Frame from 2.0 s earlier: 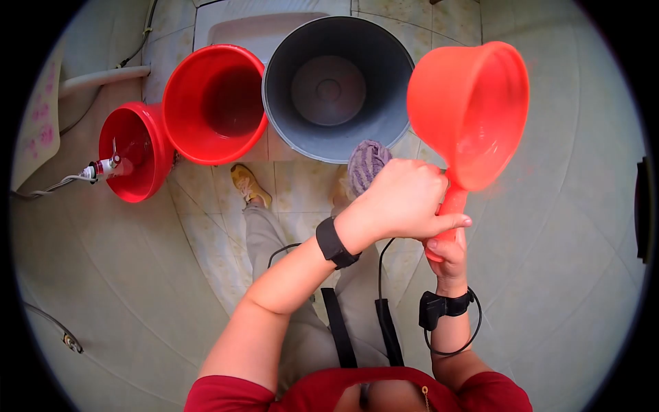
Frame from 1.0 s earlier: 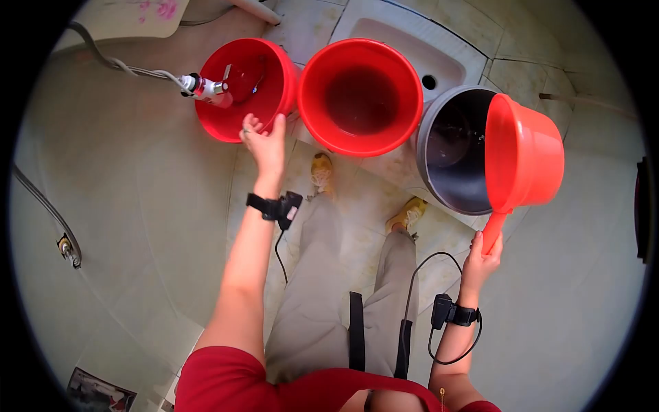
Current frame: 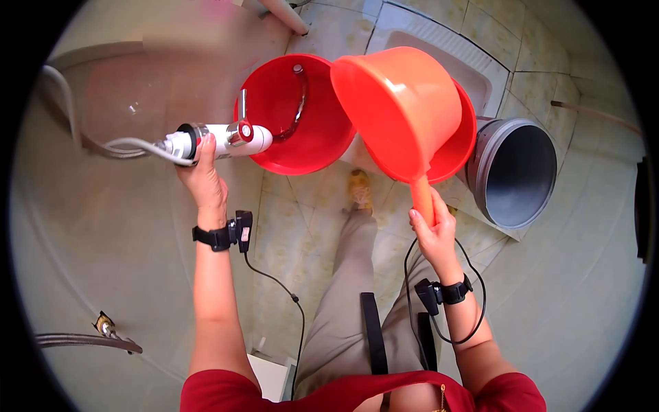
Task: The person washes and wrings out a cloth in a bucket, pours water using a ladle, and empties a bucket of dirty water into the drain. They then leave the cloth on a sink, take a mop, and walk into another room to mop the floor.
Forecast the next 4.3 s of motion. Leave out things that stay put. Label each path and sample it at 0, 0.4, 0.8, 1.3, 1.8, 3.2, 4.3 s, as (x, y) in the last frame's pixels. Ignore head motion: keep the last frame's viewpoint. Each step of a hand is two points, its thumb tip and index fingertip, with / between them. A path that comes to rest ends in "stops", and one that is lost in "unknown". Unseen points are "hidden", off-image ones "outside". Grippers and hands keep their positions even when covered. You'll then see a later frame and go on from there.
orange plastic ladle: (402, 113) (335, 112) (315, 104) (297, 110) (292, 123) (522, 230) (280, 115)
white and chrome faucet with hose: (224, 140) (187, 185) (168, 248) (228, 214) (235, 163) (213, 148) (213, 148)
left hand: (210, 137)/(190, 131) (164, 200)/(151, 191) (154, 265)/(136, 256) (226, 207)/(215, 206) (237, 160)/(224, 162) (294, 191)/(273, 177) (268, 198)/(254, 188)
right hand: (410, 212)/(422, 188) (350, 202)/(367, 169) (329, 176)/(345, 151) (310, 161)/(321, 155) (323, 174)/(322, 167) (482, 269)/(497, 264) (308, 156)/(311, 140)

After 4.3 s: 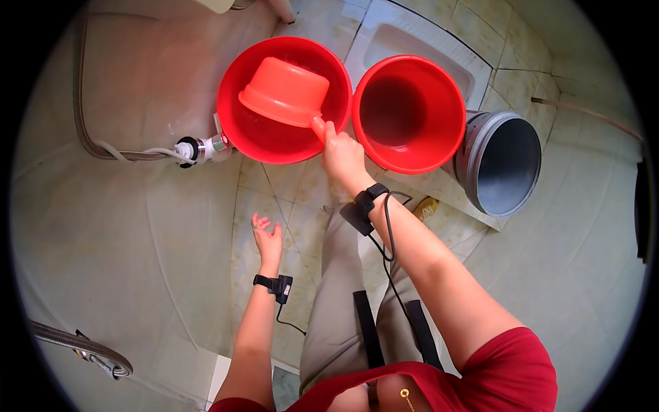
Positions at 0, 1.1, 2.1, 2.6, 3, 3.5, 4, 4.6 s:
orange plastic ladle: (285, 95) (272, 139) (537, 192) (538, 170) (449, 101) (303, 70) (302, 99) (269, 132)
left hand: (278, 223)/(257, 212) (288, 227)/(271, 212) (386, 217)/(370, 187) (355, 243)/(337, 222) (310, 305)/(294, 291) (311, 320)/(302, 312) (308, 310)/(301, 301) (301, 297)/(296, 288)
right hand: (331, 148)/(332, 124) (368, 215)/(348, 189) (542, 265)/(547, 253) (536, 247)/(551, 230) (517, 238)/(509, 238) (344, 146)/(342, 122) (325, 152)/(332, 143) (293, 162)/(295, 164)

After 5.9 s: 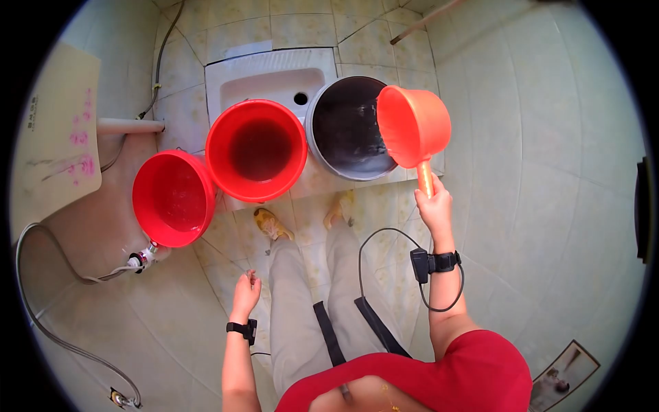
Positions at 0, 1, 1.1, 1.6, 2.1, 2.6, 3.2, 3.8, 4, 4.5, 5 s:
orange plastic ladle: (414, 129) (166, 202) stops
left hand: (258, 280)/(253, 272) (299, 270)/(293, 262) (313, 264)/(305, 256) (408, 173)/(398, 155) (391, 149)/(379, 137) (367, 151)/(357, 145) (338, 127)/(328, 122) (356, 105)/(353, 109) (346, 113)/(339, 115) (338, 135)/(331, 131) (357, 107)/(354, 105)
right hand: (417, 190)/(425, 172) (235, 234)/(234, 229) (275, 226)/(271, 227) (435, 146)/(432, 145) (417, 134)/(416, 135) (381, 164)/(380, 168) (341, 125)/(340, 122) (350, 115)/(342, 121) (350, 116)/(345, 117) (346, 126)/(346, 122) (354, 114)/(343, 121)

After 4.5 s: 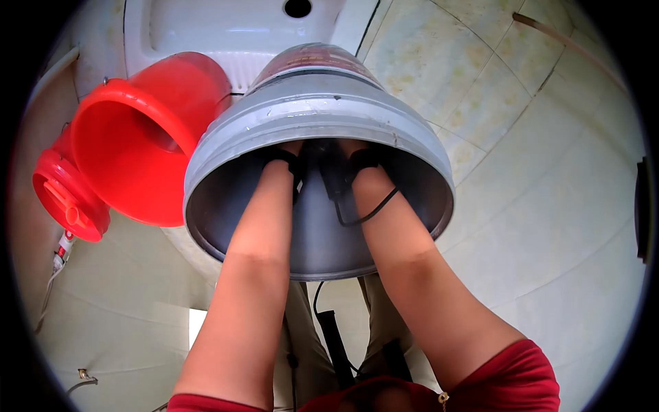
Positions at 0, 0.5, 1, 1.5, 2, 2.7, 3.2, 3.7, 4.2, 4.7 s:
purple striped cloth: (316, 151) (314, 144) (313, 137) (330, 167) (358, 220) (363, 296) (355, 207) (323, 141) (349, 130) (323, 142)
left hand: (307, 112)/(300, 98) (342, 122)/(341, 107) (295, 117)/(280, 103) (315, 115)/(304, 98) (317, 159)/(300, 108) (316, 291)/(340, 264) (329, 151)/(326, 121) (319, 102)/(316, 83) (348, 162)/(361, 122) (308, 97)/(296, 78)
right hand: (326, 108)/(334, 94) (346, 102)/(322, 102) (331, 118)/(340, 104) (327, 104)/(333, 93) (347, 319)/(359, 330) (364, 337)/(375, 327) (351, 305)/(372, 243) (358, 140)/(354, 124) (322, 106)/(310, 107) (351, 111)/(333, 103)

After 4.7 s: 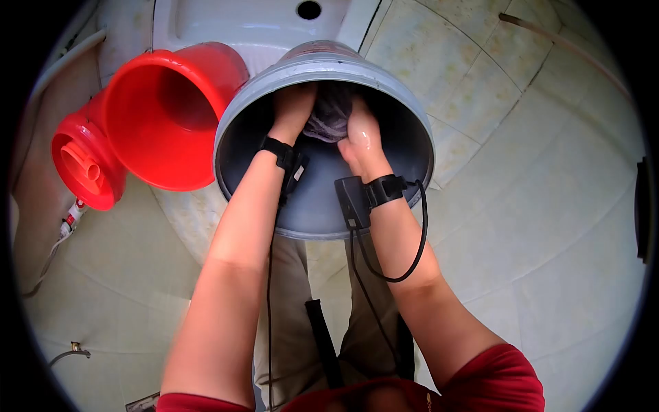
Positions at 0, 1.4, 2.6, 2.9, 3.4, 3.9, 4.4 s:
purple striped cloth: (328, 116) hidden hidden hidden (325, 114) (337, 124) (355, 138)
left hand: (318, 79)/(308, 65) (361, 194)/(367, 207) (327, 90)/(324, 75) (362, 91)/(358, 81) (312, 95)/(293, 81) (326, 95)/(317, 83) (340, 132)/(336, 115)
right hand: (352, 91)/(338, 85) (322, 99)/(335, 90) (338, 78)/(345, 68) (358, 83)/(341, 84) (350, 95)/(357, 86) (340, 87)/(345, 80) (365, 159)/(380, 153)

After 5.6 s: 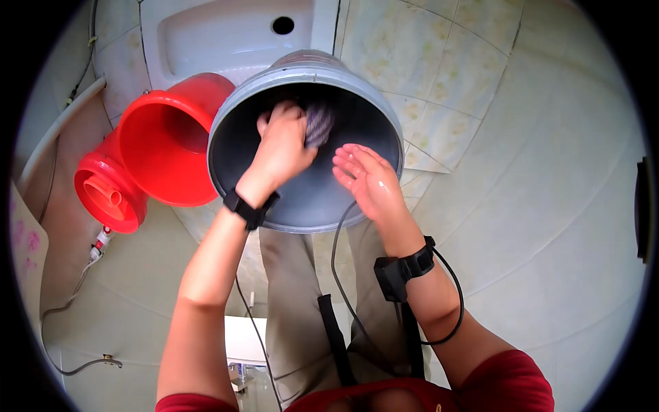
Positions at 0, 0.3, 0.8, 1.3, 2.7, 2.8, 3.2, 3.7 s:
purple striped cloth: (317, 124) (321, 190) (277, 177) (311, 194) (329, 208) (328, 208) (320, 225) (304, 207)
left hand: (310, 142)/(307, 125) (300, 264)/(303, 252) (227, 193)/(234, 164) (258, 134)/(311, 142) (292, 136)/(302, 111) (291, 141)/(309, 109) (299, 153)/(325, 161) (333, 166)/(314, 162)
right hand: (356, 146)/(345, 146) (355, 105)/(318, 129) (330, 147)/(306, 159) (344, 224)/(309, 203) (366, 237)/(322, 216) (371, 230)/(326, 210) (337, 277)/(312, 217) (286, 236)/(299, 200)

